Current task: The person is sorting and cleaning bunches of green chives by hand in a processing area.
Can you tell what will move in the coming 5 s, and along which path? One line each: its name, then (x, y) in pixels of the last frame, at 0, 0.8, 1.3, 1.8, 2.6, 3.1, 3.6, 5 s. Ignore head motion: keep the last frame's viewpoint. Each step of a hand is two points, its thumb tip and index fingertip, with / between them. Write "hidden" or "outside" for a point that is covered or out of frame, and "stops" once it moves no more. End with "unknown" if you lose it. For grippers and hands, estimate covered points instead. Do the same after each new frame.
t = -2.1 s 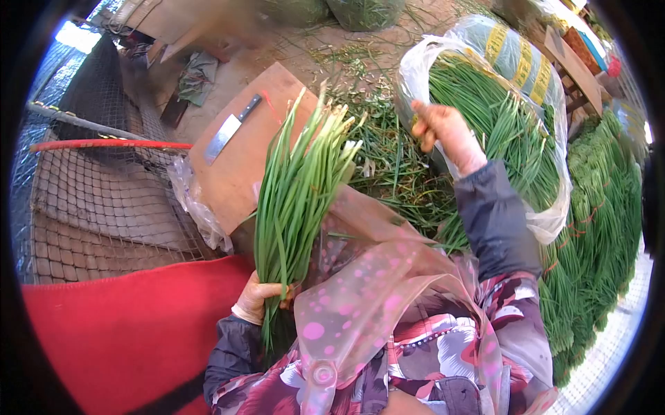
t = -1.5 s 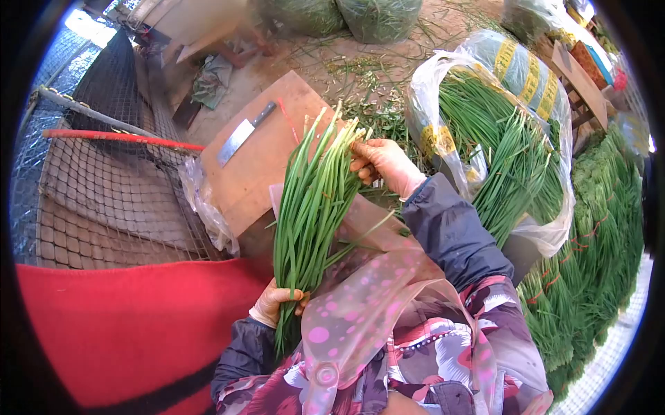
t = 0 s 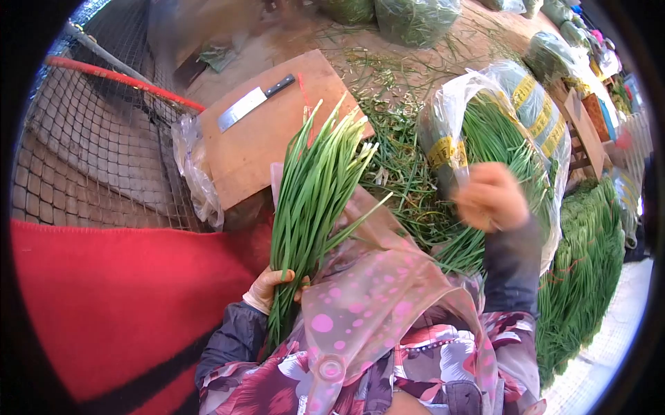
bunch of green chives: (310, 202) (315, 201) (305, 205) (306, 201) (315, 204) (320, 204) (324, 212) (328, 206)
left hand: (290, 274)/(304, 263) (292, 276)/(302, 259) (274, 272)/(294, 266) (272, 272)/(295, 276) (275, 273)/(297, 271) (290, 278)/(304, 264) (300, 279)/(310, 259) (307, 282)/(315, 265)
right hand: (432, 186)/(428, 193) (374, 140)/(378, 135) (428, 216)/(447, 210) (400, 171)/(390, 167) (368, 175)/(367, 191) (364, 179)/(362, 186) (362, 169)/(363, 189) (370, 165)/(370, 153)

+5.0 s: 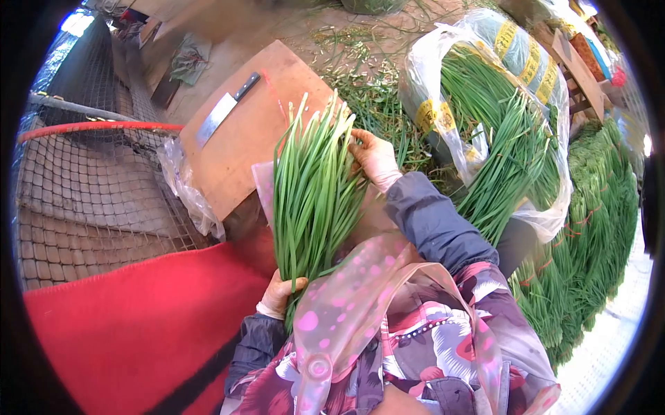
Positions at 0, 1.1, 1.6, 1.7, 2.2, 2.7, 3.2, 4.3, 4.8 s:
bunch of green chives: (313, 197) (316, 198) (315, 204) (310, 201) (308, 217) (294, 225) (254, 233) (137, 87) (179, 102)
left hand: (303, 280)/(311, 260) (304, 278)/(312, 258) (304, 280)/(311, 258) (304, 282)/(313, 261) (282, 291)/(290, 271) (272, 295)/(275, 270) (200, 227)/(192, 192) (131, 103)/(121, 83) (195, 110)/(176, 93)
right hand: (351, 144)/(350, 131) (357, 147)/(357, 133) (351, 179)/(356, 176) (337, 221)/(343, 230) (507, 35)/(496, 30) (403, 172)/(400, 145) (323, 262)/(297, 196) (166, 135)/(147, 53) (206, 127)/(194, 102)

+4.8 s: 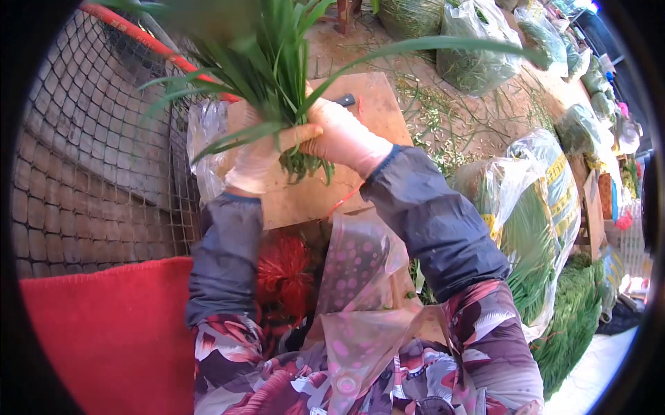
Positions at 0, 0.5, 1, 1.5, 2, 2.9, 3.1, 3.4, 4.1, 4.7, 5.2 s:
bunch of green chives: (272, 83) (197, 130) (263, 133) (306, 141) (320, 140) stops
bunch of green chives: (530, 275) (530, 275) (530, 275) (530, 275) (530, 275) (524, 282) (518, 302) (573, 339) (470, 344) (490, 295) (477, 269)
left hand: (321, 126)/(301, 82) (185, 133)/(187, 108) (236, 117)/(239, 96) (309, 159)/(304, 154) (307, 195)/(300, 178) (492, 295)/(498, 282) (494, 290)/(499, 279) (529, 282)/(529, 261) (460, 294)/(465, 298) (486, 308)/(487, 302) (420, 330)/(434, 304)
right hand: (292, 135)/(290, 95) (351, 172)/(353, 166) (470, 169)/(507, 107) (382, 149)/(366, 132) (422, 188)/(417, 150) (526, 266)/(551, 274) (543, 285)/(546, 286) (577, 340)/(581, 315) (476, 342)/(474, 314) (471, 352)/(476, 311) (510, 288)/(507, 236)

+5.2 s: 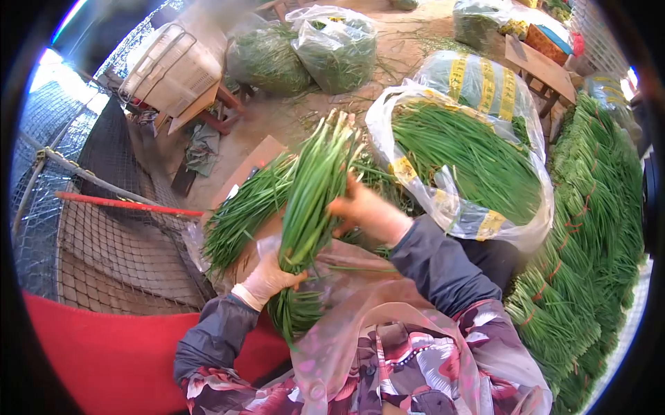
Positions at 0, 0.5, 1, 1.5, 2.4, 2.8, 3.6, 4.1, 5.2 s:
bunch of green chives: (310, 213) (303, 270) (295, 259) (291, 274) (287, 293) (281, 295) (258, 298) (263, 299) (275, 286)
left hand: (308, 279)/(309, 255) (284, 324)/(288, 310) (280, 321)/(285, 312) (257, 313)/(265, 286) (267, 312)/(282, 288) (263, 316)/(268, 286) (264, 303)/(268, 278) (274, 309)/(263, 271) (267, 316)/(259, 291)
right hand: (326, 205)/(327, 174) (435, 138)/(422, 133) (343, 247)/(344, 241) (399, 218)/(396, 207) (363, 237)/(348, 213) (378, 229)/(380, 228) (302, 279)/(297, 270) (297, 249)/(295, 252) (327, 250)/(341, 239)

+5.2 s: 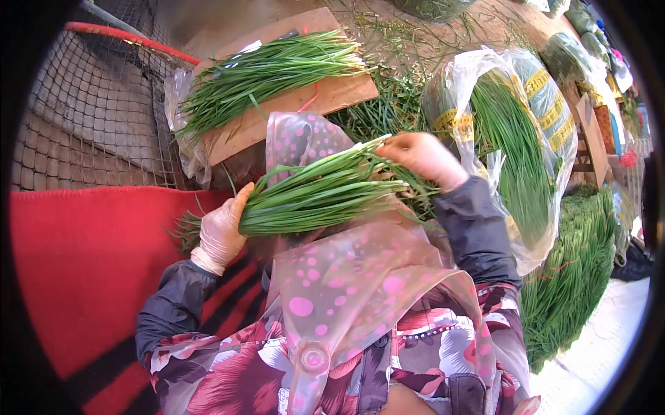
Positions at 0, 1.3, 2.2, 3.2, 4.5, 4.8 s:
bunch of green chives: (306, 197) (314, 198) (321, 204) (316, 193) (329, 186) (313, 193)
left hand: (251, 221)/(255, 185) (294, 239)/(270, 183) (284, 237)/(271, 182) (263, 263)/(284, 241) (299, 261)/(307, 244) (276, 263)/(290, 239)
right hand: (367, 167)/(379, 160) (370, 184)/(368, 172) (435, 114)/(422, 122) (543, 126)/(533, 112) (388, 164)/(383, 176) (454, 143)/(458, 141)

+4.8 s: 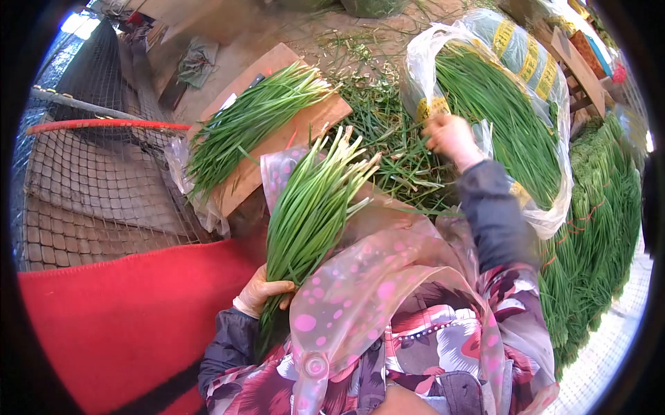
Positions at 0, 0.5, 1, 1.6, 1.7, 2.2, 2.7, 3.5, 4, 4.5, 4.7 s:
bunch of green chives: (309, 218) (312, 221) (321, 224) (318, 208) (307, 202) (362, 145) (433, 113) (410, 195) (404, 210) (404, 216) (401, 209)
left hand: (288, 287)/(299, 263) (291, 289)/(301, 263) (293, 286)/(305, 257) (291, 276)/(303, 253) (286, 274)/(297, 257) (349, 214)/(352, 168) (336, 199)/(330, 141) (357, 159)/(362, 125) (391, 168)/(395, 130) (403, 170)/(408, 144) (376, 145)/(379, 129)
right hand: (433, 130)/(438, 127) (378, 117)/(374, 105) (382, 133)/(387, 133) (422, 113)/(415, 124) (449, 112)/(445, 133) (388, 138)/(347, 139) (444, 90)/(406, 85) (412, 150)/(393, 157) (394, 141)/(397, 123) (413, 70)/(422, 76) (398, 147)/(388, 101)

